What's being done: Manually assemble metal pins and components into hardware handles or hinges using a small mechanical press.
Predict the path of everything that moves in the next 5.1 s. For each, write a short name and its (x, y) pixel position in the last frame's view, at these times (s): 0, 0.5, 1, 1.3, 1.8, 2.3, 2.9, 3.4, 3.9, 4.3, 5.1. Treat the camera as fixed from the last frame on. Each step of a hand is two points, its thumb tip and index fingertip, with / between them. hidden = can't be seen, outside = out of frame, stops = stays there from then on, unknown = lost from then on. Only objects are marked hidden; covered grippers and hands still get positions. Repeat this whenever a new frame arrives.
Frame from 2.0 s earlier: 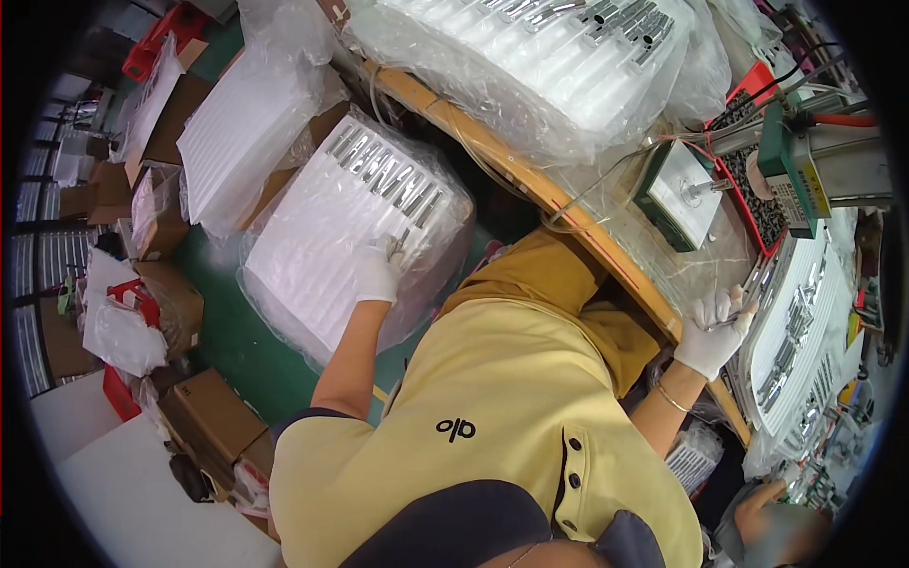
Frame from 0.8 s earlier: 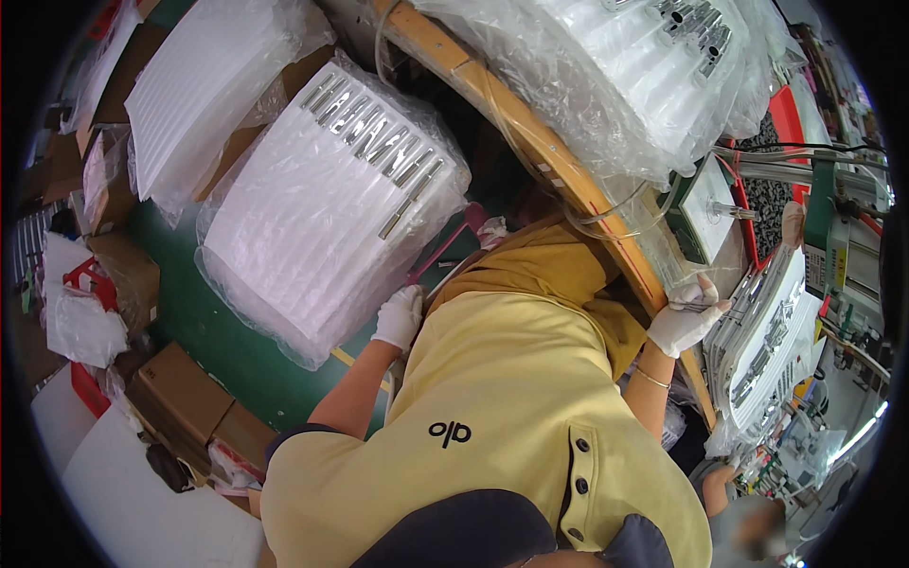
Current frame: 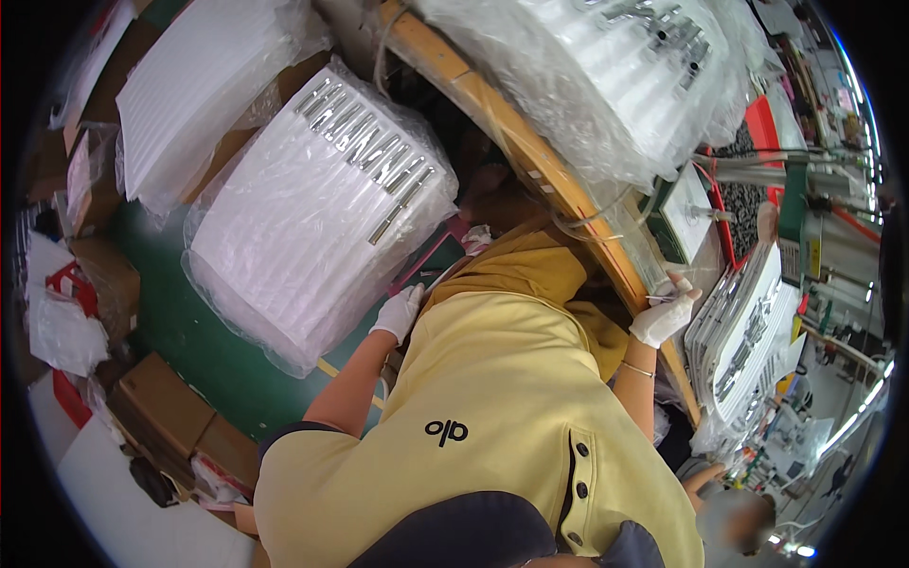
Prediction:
metal tweezers: (665, 295) (664, 302) (675, 294) (662, 271) (675, 295) (684, 305) (581, 435) (575, 451) (582, 445) (580, 440) (575, 439)
chrome tube assembly: (430, 271) (430, 271) (430, 271) (430, 271) (430, 271) (430, 271) (430, 271) (430, 271) (427, 267) (528, 268) hidden
left hand: (419, 289)/(418, 295) (420, 283)/(414, 287) (547, 271)/(554, 262) (534, 283)/(555, 276) (481, 325)/(496, 316) (423, 362)/(433, 344) (418, 254)/(412, 244) (436, 266)/(413, 265) (430, 262)/(414, 247) (491, 269)/(493, 263) (549, 279)/(564, 277)
right hand: (703, 293)/(673, 276) (695, 298)/(666, 282) (694, 301)/(660, 280) (669, 268)/(643, 277) (679, 306)/(654, 319) (684, 318)/(661, 315) (585, 438)/(583, 415) (576, 460)/(575, 433) (585, 458)/(582, 431) (585, 449)/(577, 421) (580, 446)/(573, 422)

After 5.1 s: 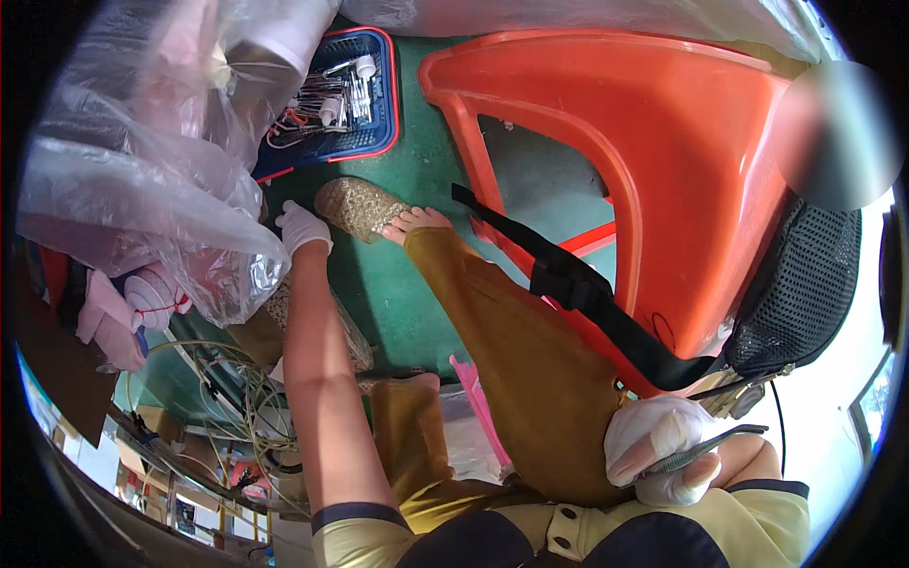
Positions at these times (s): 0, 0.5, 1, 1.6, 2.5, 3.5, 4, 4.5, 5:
metal tweezers: (690, 453) (687, 456) (560, 530) (478, 522) hidden outside hidden outside hidden
chrome tube assembly: hidden hidden (394, 390) (485, 519) hidden outside outside outside outside
left hand: (318, 231)/(290, 209) (305, 229)/(287, 213) (376, 413)/(395, 406) (507, 543)/(501, 526) (368, 444)/(388, 421) outside outside outside outside
right hand: (719, 465)/(621, 469) (722, 468)/(630, 470) (537, 541)/(503, 529) (460, 536)/(450, 537) outside outside unknown

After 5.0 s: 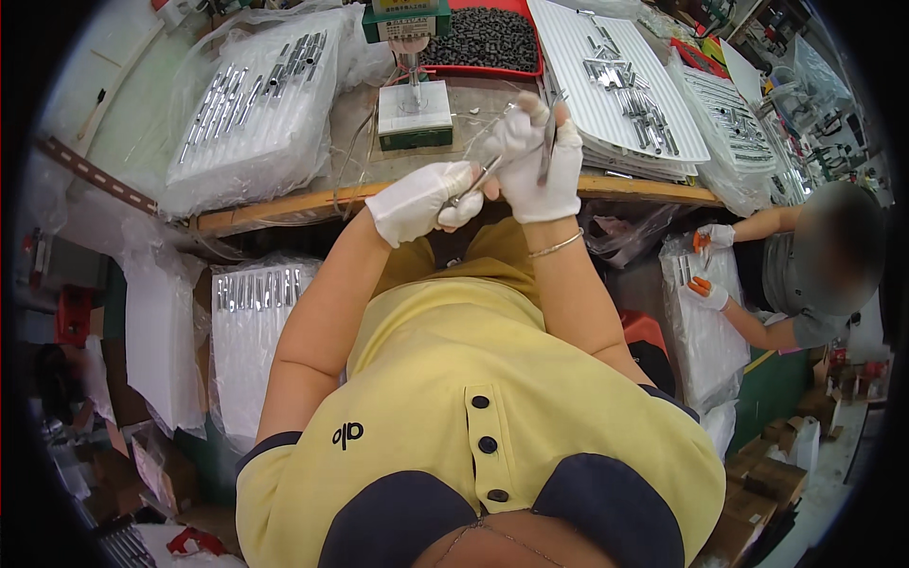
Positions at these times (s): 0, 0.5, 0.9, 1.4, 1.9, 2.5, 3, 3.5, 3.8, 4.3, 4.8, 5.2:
metal tweezers: (548, 142) (499, 167) (527, 148) (552, 132) (533, 145) (513, 110) (478, 69) (495, 69) (497, 97) (490, 125) (481, 118) (480, 136)
chrome tube assembly: (476, 182) (465, 208) (464, 178) (367, 238) (299, 336) hidden hidden hidden hidden hidden hidden hidden
chrome outer tube: hidden hidden hidden hidden hidden hidden hidden hidden (272, 75) (385, 105) (433, 131) (447, 156)
small black plug: hidden hidden hidden hidden hidden hidden hidden hidden (478, 90) (470, 119) (460, 114) (466, 146)
left hand: (479, 164)/(493, 201) (459, 195)/(475, 229) (457, 181)/(471, 198) (360, 251)/(367, 253) (302, 332)/(294, 336) (237, 144)/(225, 128) (278, 88)/(269, 77) (276, 82)/(264, 79) (278, 82)/(269, 85) (387, 117)/(381, 99) (435, 139)/(430, 131) (453, 169)/(452, 160)
right hand: (568, 102)/(526, 101) (467, 190)/(458, 186) (532, 133)/(504, 134) (566, 108)/(531, 107) (548, 121)/(514, 124) (514, 113)/(512, 116) (487, 70)/(485, 73) (499, 69)/(499, 69) (511, 106)/(505, 97) (510, 138)/(503, 126) (506, 129)/(495, 116) (511, 144)/(502, 142)

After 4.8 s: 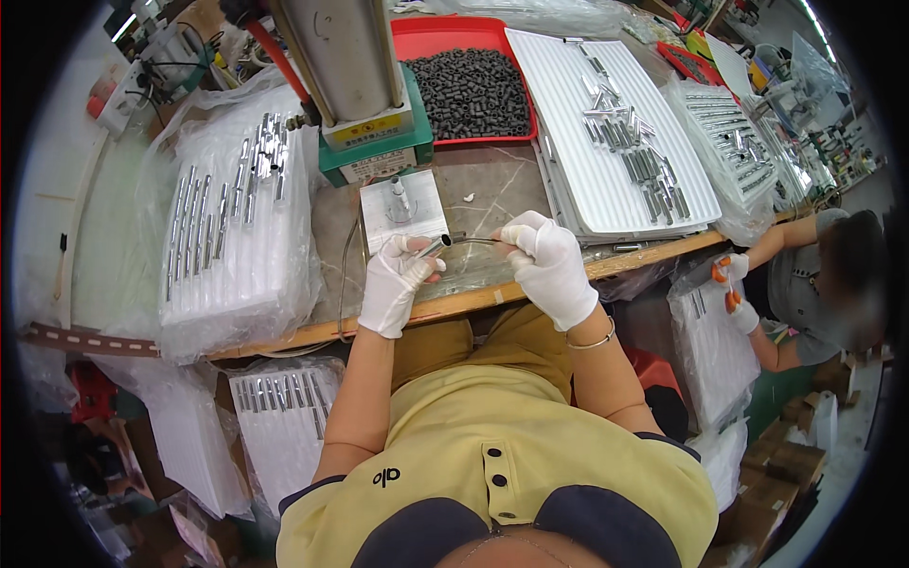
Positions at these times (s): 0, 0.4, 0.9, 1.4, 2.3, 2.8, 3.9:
metal tweezers: (483, 240) (484, 255) (645, 218) (542, 220) (461, 194) (429, 186) (529, 254)
chrome outer tube: (430, 248) (448, 263) (435, 240) (432, 247) (396, 206) (355, 221) (472, 288)
small black plug: (459, 237) (469, 259) hidden hidden hidden hidden hidden
slim chrome insert tube: hidden hidden (657, 211) (519, 217) (439, 208) (403, 196) hidden
left hand: (434, 260)/(426, 246) (457, 278)/(454, 267) (446, 259)/(440, 237) (443, 260)/(435, 242) (412, 208)/(385, 182) (362, 227)/(356, 225) (461, 302)/(459, 296)
right hand: (512, 248)/(499, 236) (518, 261)/(508, 257) (643, 219)/(655, 223) (549, 229)/(555, 212) (438, 208)/(444, 200) (407, 203)/(419, 188) (572, 207)/(523, 227)

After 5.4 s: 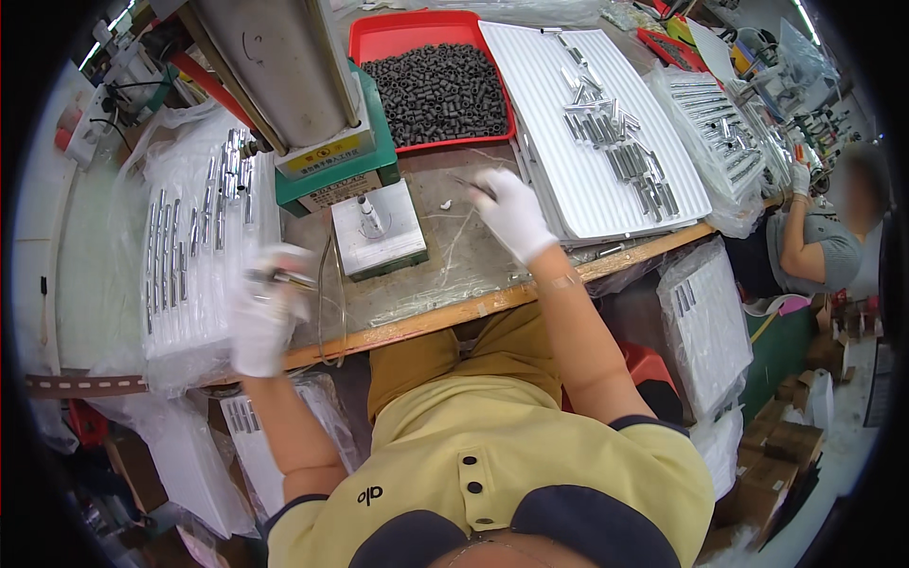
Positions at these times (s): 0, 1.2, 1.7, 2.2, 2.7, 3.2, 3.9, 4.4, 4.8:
metal tweezers: (473, 186) (479, 264) (616, 246) (560, 265) (463, 250) (437, 269) (395, 219) (451, 259) (488, 251)
chrome outer tube: (288, 277) (446, 270) (457, 285) (445, 280) (411, 286) (400, 282) (318, 248) (414, 289) (424, 292)
small black plug: (453, 177) (463, 266) hidden hidden hidden hidden hidden hidden hidden
slim chrome insert tube: (609, 250) (609, 250) (611, 248) (520, 264) (442, 266) (420, 277) (373, 213) hidden hidden
left hand: (287, 274)/(287, 259) (444, 281)/(435, 270) (460, 301)/(454, 284) (452, 299)/(446, 285) (432, 300)/(419, 287) (430, 283)/(396, 273) (333, 264)/(336, 259) (426, 302)/(409, 291) (419, 295)/(428, 302)
right hand: (476, 192)/(475, 185) (491, 269)/(495, 265) (607, 254)/(624, 253) (558, 269)/(562, 257) (458, 261)/(461, 244) (426, 284)/(427, 261) (391, 229)/(398, 198) (426, 281)/(419, 269) (522, 208)/(475, 220)

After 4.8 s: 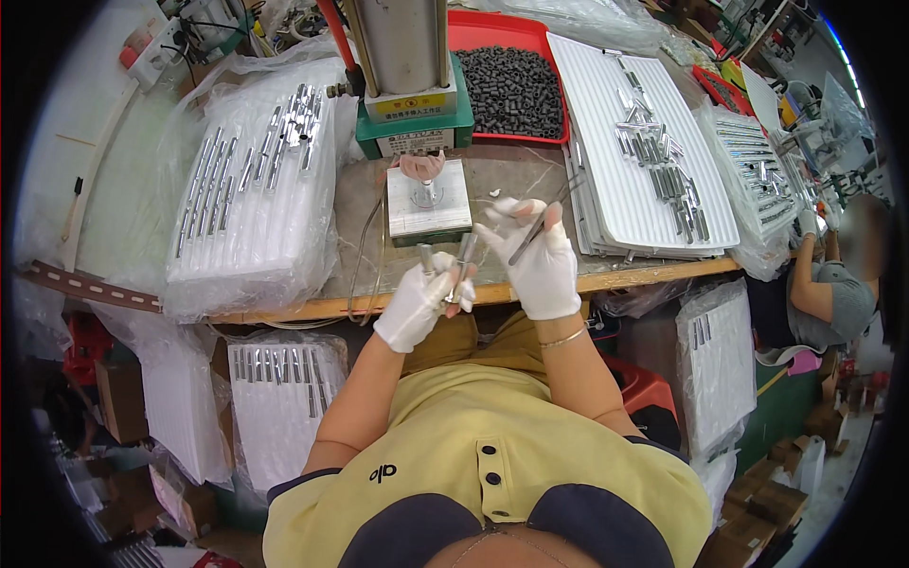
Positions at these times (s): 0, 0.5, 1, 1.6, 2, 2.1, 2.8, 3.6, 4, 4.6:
metal tweezers: (531, 234) (583, 191) (520, 144) (507, 132) (509, 213) (515, 220) (652, 189) (485, 231) (496, 225) (436, 185)
chrome outer tube: (463, 264) (408, 274) hidden hidden hidden hidden hidden hidden hidden hidden
chrome outer tube: hidden hidden (206, 228) (268, 249) (456, 227) (466, 229) (457, 234) (432, 243) (447, 245) (382, 190)
slim chrome insert tube: hidden hidden hidden hidden hidden hidden (658, 184) (465, 233) (472, 230) (418, 191)
left hand: (459, 265)/(465, 275) (420, 299)/(427, 273) (225, 234)/(212, 230) (286, 251)/(282, 233) (461, 242)/(445, 231) (471, 245)/(455, 232) (464, 246)/(460, 233) (446, 252)/(434, 236) (463, 257)/(453, 243) (403, 190)/(393, 180)
right hand: (568, 201)/(524, 204) (613, 166)/(586, 183) (522, 149)/(526, 147) (520, 140)/(517, 143) (531, 223)/(527, 219) (540, 231)/(536, 226) (651, 195)/(664, 194) (482, 246)/(483, 232) (481, 240)/(484, 223) (427, 194)/(435, 177)

